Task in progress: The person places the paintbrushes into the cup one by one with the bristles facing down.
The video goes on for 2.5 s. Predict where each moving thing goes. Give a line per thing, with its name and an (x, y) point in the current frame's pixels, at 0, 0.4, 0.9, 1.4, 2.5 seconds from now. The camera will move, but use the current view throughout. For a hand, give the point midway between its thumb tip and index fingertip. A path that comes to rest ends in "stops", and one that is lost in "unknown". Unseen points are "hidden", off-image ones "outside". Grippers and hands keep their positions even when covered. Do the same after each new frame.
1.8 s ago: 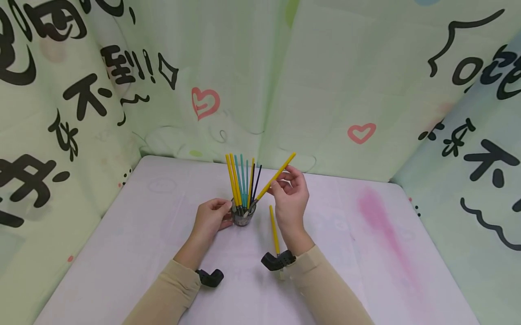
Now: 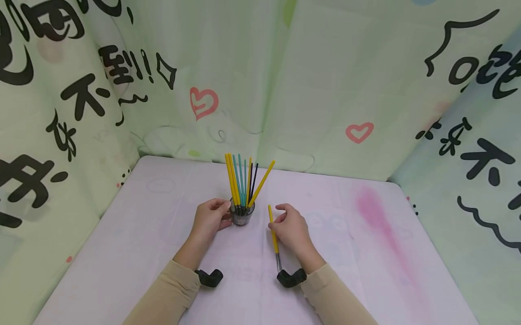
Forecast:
yellow paintbrush: (274, 237) (274, 237) (276, 234) (275, 207) (262, 189)
right hand: (279, 214) (279, 221) (280, 217) (284, 192) (273, 181)

